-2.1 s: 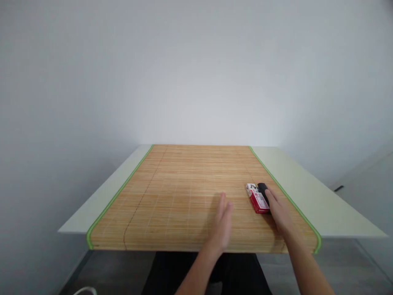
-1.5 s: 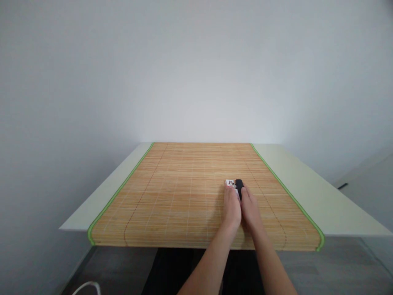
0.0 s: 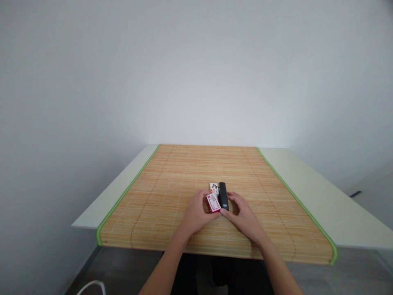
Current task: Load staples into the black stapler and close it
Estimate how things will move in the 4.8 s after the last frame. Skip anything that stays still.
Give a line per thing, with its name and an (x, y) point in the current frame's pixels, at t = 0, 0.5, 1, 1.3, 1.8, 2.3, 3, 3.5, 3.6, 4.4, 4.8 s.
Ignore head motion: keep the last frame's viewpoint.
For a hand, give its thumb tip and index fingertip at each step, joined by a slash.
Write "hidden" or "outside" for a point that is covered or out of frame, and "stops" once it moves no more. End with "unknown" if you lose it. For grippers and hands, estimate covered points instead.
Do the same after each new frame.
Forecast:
black stapler: (223, 197) (224, 196) (224, 196) (224, 196) (224, 196) (224, 196) (216, 190) (216, 192) (217, 192) (225, 192) (225, 192)
red and white staple box: (213, 202) (192, 185) (181, 193) (178, 196) (172, 201) stops
red and white staple box: (214, 205) (190, 189) (192, 184) (191, 182) (183, 183) stops
small white printed box: (214, 188) (214, 188) (214, 188) (214, 188) (214, 188) (194, 181) stops
left hand: (220, 213)/(213, 196) (197, 193)/(191, 180) (186, 194)/(180, 185) (193, 187)/(192, 178) (213, 192)/(215, 178) (191, 185)/(200, 175) (206, 197)/(208, 184) (205, 197)/(206, 183) (205, 197)/(207, 183) (205, 206)/(203, 194) (219, 219)/(216, 202)
right hand: (223, 211)/(226, 198) (224, 209)/(226, 199) (224, 209)/(226, 199) (225, 208)/(226, 198) (224, 208)/(226, 198) (225, 208)/(227, 197) (219, 195)/(213, 189) (220, 183)/(219, 179) (230, 182)/(228, 178) (241, 207)/(237, 204) (234, 224)/(222, 215)

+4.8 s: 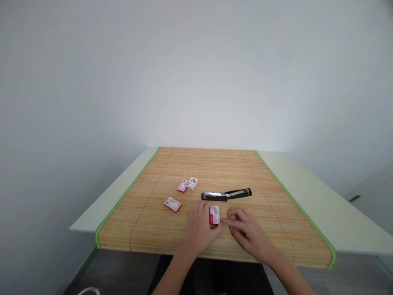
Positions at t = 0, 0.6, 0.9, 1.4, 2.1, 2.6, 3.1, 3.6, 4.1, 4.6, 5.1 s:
left hand: (219, 223)/(216, 205) (210, 225)/(214, 213) (215, 226)/(217, 213) (219, 225)/(219, 211) (204, 200)/(203, 192) stops
right hand: (234, 227)/(222, 218) (236, 234)/(224, 222) (235, 234)/(222, 220) (237, 229)/(224, 218) (216, 192)/(217, 199) (214, 192)/(214, 199) (211, 191)/(210, 194) (211, 206)/(213, 208) (209, 211)/(211, 215) (208, 212)/(210, 217) (206, 213)/(206, 215)

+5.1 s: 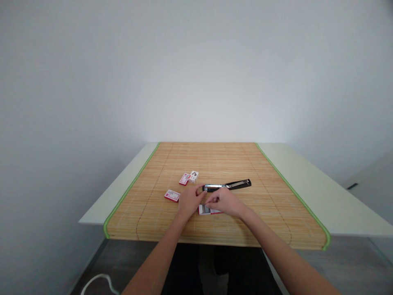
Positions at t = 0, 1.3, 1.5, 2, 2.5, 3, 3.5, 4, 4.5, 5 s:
black stapler: (225, 187) (225, 187) (225, 187) (225, 187) (225, 187) (225, 187) (224, 186) (218, 187) stops
red and white staple box: (213, 210) (219, 205) stops
left hand: (205, 192)/(204, 186) (205, 192)/(204, 185) (205, 191)/(201, 183) (206, 212)/(206, 205) (215, 213)/(214, 205) (207, 194)/(206, 189) (207, 193)/(206, 186) (209, 194)/(207, 187) (210, 194)/(208, 188) (200, 186)/(201, 178)
right hand: (207, 205)/(208, 206) (229, 209)/(226, 195) (231, 210)/(228, 195) (229, 211)/(226, 202) (228, 212)/(225, 203) (229, 211)/(227, 200) (247, 187)/(245, 178) (223, 183)/(221, 176) (218, 193)/(214, 183) (227, 193)/(224, 187)

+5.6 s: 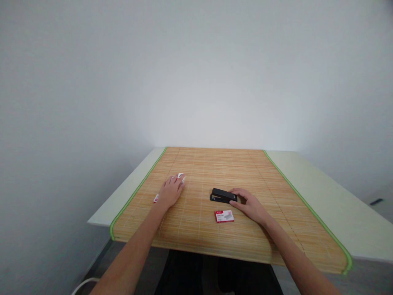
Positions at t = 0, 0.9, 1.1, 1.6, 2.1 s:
black stapler: (223, 196) (224, 196) (224, 195) (223, 195) (183, 191)
red and white staple box: (224, 216) (220, 212) (187, 193) (168, 185) (167, 187)
red and white staple box: (172, 180) (158, 181) stops
small white printed box: (181, 177) (165, 176) stops
left hand: (185, 184)/(185, 176) (218, 218)/(226, 213) (185, 197)/(189, 194) (174, 196)/(176, 191) (167, 204)/(169, 203)
right hand: (233, 203)/(231, 196) (233, 203)/(231, 196) (233, 202)/(231, 196) (230, 204)/(231, 200) (177, 201)/(191, 178)

